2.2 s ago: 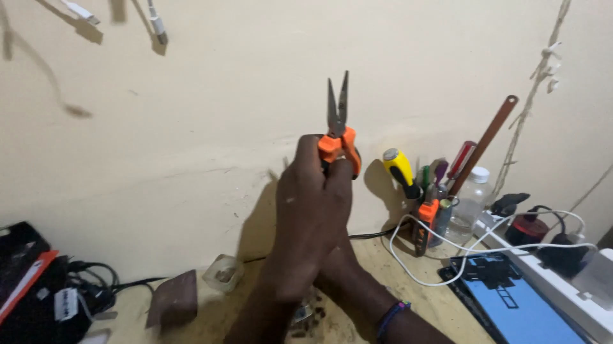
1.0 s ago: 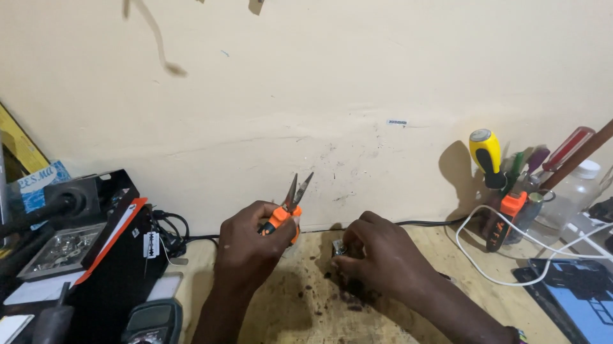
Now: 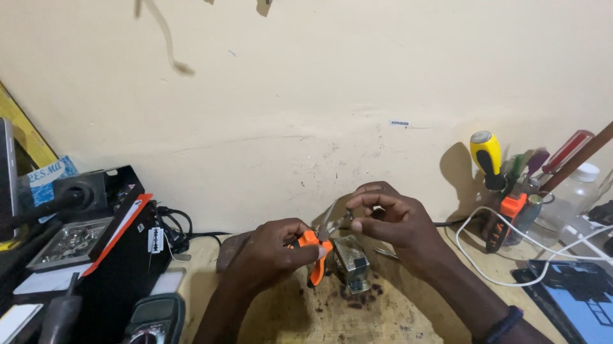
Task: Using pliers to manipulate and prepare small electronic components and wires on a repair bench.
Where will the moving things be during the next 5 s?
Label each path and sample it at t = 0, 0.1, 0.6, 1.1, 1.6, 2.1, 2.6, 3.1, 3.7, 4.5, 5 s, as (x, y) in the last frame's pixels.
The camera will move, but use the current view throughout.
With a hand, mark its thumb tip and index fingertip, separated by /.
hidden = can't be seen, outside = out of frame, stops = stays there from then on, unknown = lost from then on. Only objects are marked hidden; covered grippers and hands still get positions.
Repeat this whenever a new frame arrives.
orange-handled needle-nose pliers: (315, 244) (318, 245) (320, 247) (320, 248) (321, 247) (323, 246) (324, 247) (319, 247) (308, 249) (299, 248) (320, 238)
left hand: (320, 250)/(315, 254) (322, 252)/(317, 256) (325, 253)/(317, 258) (339, 264)/(311, 261) (338, 262)/(312, 255) (340, 262)/(321, 250) (340, 261)/(328, 250) (331, 264)/(325, 268) (321, 271)/(301, 262) (303, 265)/(286, 256) (327, 260)/(305, 254)
right hand: (353, 224)/(350, 211) (350, 230)/(345, 214) (346, 233)/(342, 222) (345, 232)/(342, 222) (346, 235)/(343, 222) (347, 234)/(343, 222) (349, 234)/(344, 220) (354, 240)/(343, 208) (352, 236)/(341, 210) (349, 229)/(342, 217) (345, 233)/(340, 221)

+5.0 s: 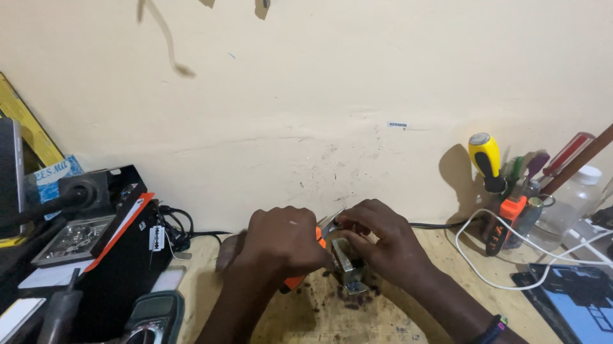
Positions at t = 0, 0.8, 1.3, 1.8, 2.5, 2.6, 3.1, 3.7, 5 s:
small circuit board: hidden (343, 217) (351, 210) (351, 210) (359, 215) (362, 213) (359, 211) (353, 217) (356, 218)
left hand: (325, 260)/(304, 253) (336, 248)/(318, 235) (341, 244)/(322, 241) (336, 243)/(321, 241) (334, 249)/(322, 237) (333, 250)/(322, 237) (332, 248)/(322, 242) (332, 249)/(326, 237) (327, 246)/(335, 238)
right hand: (344, 233)/(339, 221) (346, 225)/(346, 214) (355, 215)/(353, 207) (357, 215)/(353, 206) (364, 211)/(357, 206) (366, 209)/(361, 205) (363, 216)/(358, 204) (357, 219)/(352, 220) (360, 226)/(360, 206)

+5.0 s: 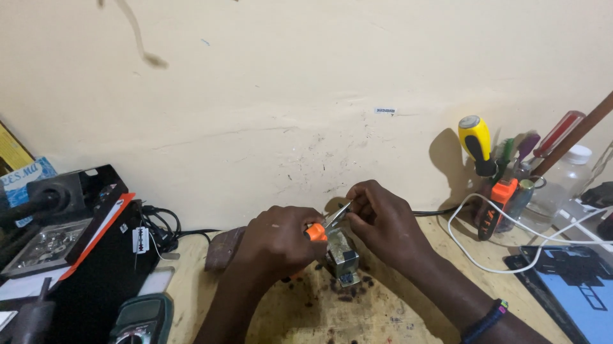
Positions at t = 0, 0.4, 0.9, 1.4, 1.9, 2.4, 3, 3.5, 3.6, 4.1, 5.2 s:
orange-handled needle-nose pliers: (316, 232) (317, 233) (317, 233) (317, 232) (309, 224) (304, 227) (313, 236) stops
small circuit board: (346, 210) (345, 211) (346, 210) (345, 210) (338, 200) (332, 204) (356, 219) (354, 217) (354, 218) (354, 220) (353, 225)
small metal transformer: (343, 255) (343, 255) (343, 255) (343, 255) (342, 255) (357, 256) (361, 259) stops
left hand: (316, 240)/(325, 232) (306, 237)/(324, 227) (321, 241)/(327, 231) (320, 242)/(328, 230) (316, 236)/(316, 221) (309, 240)/(311, 232) (322, 248)/(326, 229) (322, 248)/(326, 231) (322, 248)/(326, 232) (322, 249)/(326, 234) (320, 252)/(324, 240)
right hand: (350, 218)/(350, 197) (351, 220)/(349, 198) (352, 218)/(352, 197) (350, 219)/(350, 199) (355, 254)/(343, 220) (363, 260)/(351, 238) (353, 236)/(338, 216) (348, 237)/(339, 216) (349, 238)/(340, 217) (346, 247)/(337, 223) (348, 248)/(338, 222)

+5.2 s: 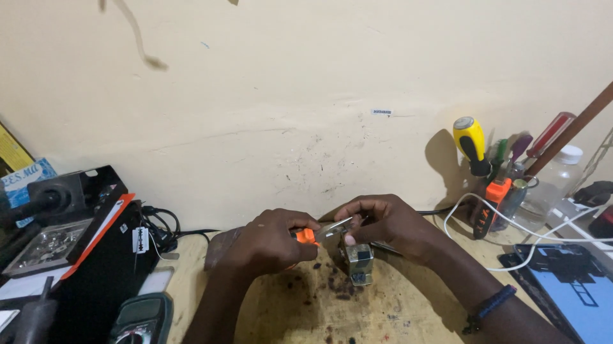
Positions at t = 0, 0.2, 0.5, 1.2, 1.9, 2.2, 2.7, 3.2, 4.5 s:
orange-handled needle-nose pliers: (306, 236) (301, 237) (296, 241) (313, 257) (317, 256) (315, 255) (305, 239) (303, 251) (299, 249)
small circuit board: (350, 224) (343, 223) (337, 227) (349, 265) (356, 268) (352, 263) (348, 238) (358, 264) (358, 237)
small metal transformer: (358, 258) (358, 258) (354, 251) (361, 215) (341, 231) (338, 226) stops
left hand: (317, 251)/(320, 239) (311, 250)/(312, 242) (307, 255)/(307, 251) (301, 273)/(299, 264) (309, 267)/(321, 268) (309, 264)/(324, 262) (305, 254)/(321, 246) (297, 264)/(314, 257) (297, 264)/(311, 250)
right hand: (344, 247)/(334, 221) (358, 252)/(341, 213) (361, 278)/(343, 232) (357, 231)/(348, 211) (345, 223)/(341, 211) (369, 222)/(366, 217) (370, 247)/(364, 228) (372, 273)/(353, 262) (361, 246)/(357, 235)

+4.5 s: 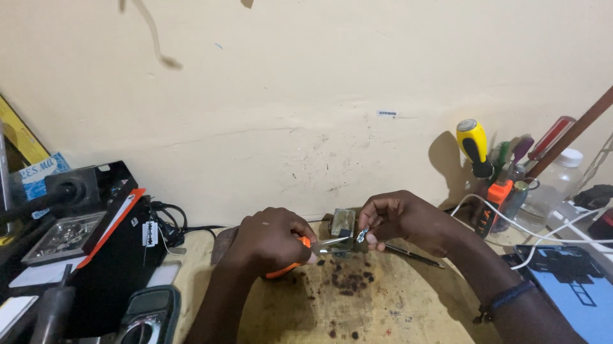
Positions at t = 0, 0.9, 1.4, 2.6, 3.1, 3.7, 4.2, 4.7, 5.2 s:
orange-handled needle-nose pliers: (305, 245) (304, 245) (305, 242) (288, 250) (288, 249) (289, 250) (292, 254) stops
small circuit board: (362, 235) (358, 234) (350, 235) (312, 254) (310, 252) (309, 253) (311, 258) (316, 259) (319, 262)
left hand: (302, 259)/(316, 246) (309, 257)/(315, 245) (313, 255)/(317, 242) (278, 260)/(287, 268) (279, 257)/(292, 262) (281, 258)/(294, 261) (280, 261)/(292, 270) (284, 262)/(299, 263) (287, 265)/(297, 271)
right hand: (364, 244)/(360, 233) (365, 236)/(357, 230) (359, 238)/(353, 232) (321, 260)/(321, 264) (315, 260)/(318, 265) (317, 258)/(320, 264) (321, 268)/(321, 268) (341, 239)/(341, 199) (354, 245)/(333, 213)

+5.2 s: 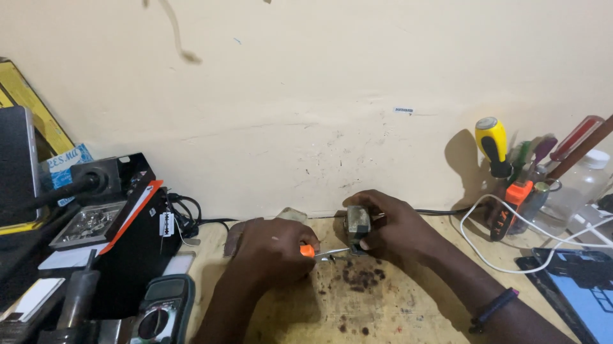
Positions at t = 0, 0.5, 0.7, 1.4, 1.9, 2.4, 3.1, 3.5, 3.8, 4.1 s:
orange-handled needle-nose pliers: (307, 251) (325, 251) (325, 252) (329, 255) (345, 260) (342, 263) (345, 260) (345, 260) (345, 259) (339, 262)
small circuit board: (332, 257) (349, 260) (350, 261) (353, 264) (366, 286) hidden hidden hidden hidden hidden
small metal transformer: (357, 225) (360, 214) (359, 213) (373, 219) (369, 222) (361, 230) (363, 232) (368, 241) hidden hidden
left hand: (301, 259)/(310, 265) (320, 250)/(331, 247) (319, 263)/(323, 250) (329, 267)/(332, 250) (342, 264)/(355, 258) (336, 253)/(349, 262) (348, 263)/(355, 256) (337, 264)/(359, 254) (334, 265)/(348, 234) (332, 261)/(339, 216)
right hand: (368, 241)/(347, 209) (367, 227)/(357, 193) (366, 225)/(358, 193) (382, 206)/(366, 198) (379, 220)/(362, 203) (376, 242)/(350, 216) (365, 251)/(346, 218) (368, 251)/(348, 220) (341, 244)/(339, 217) (337, 257)/(329, 217)

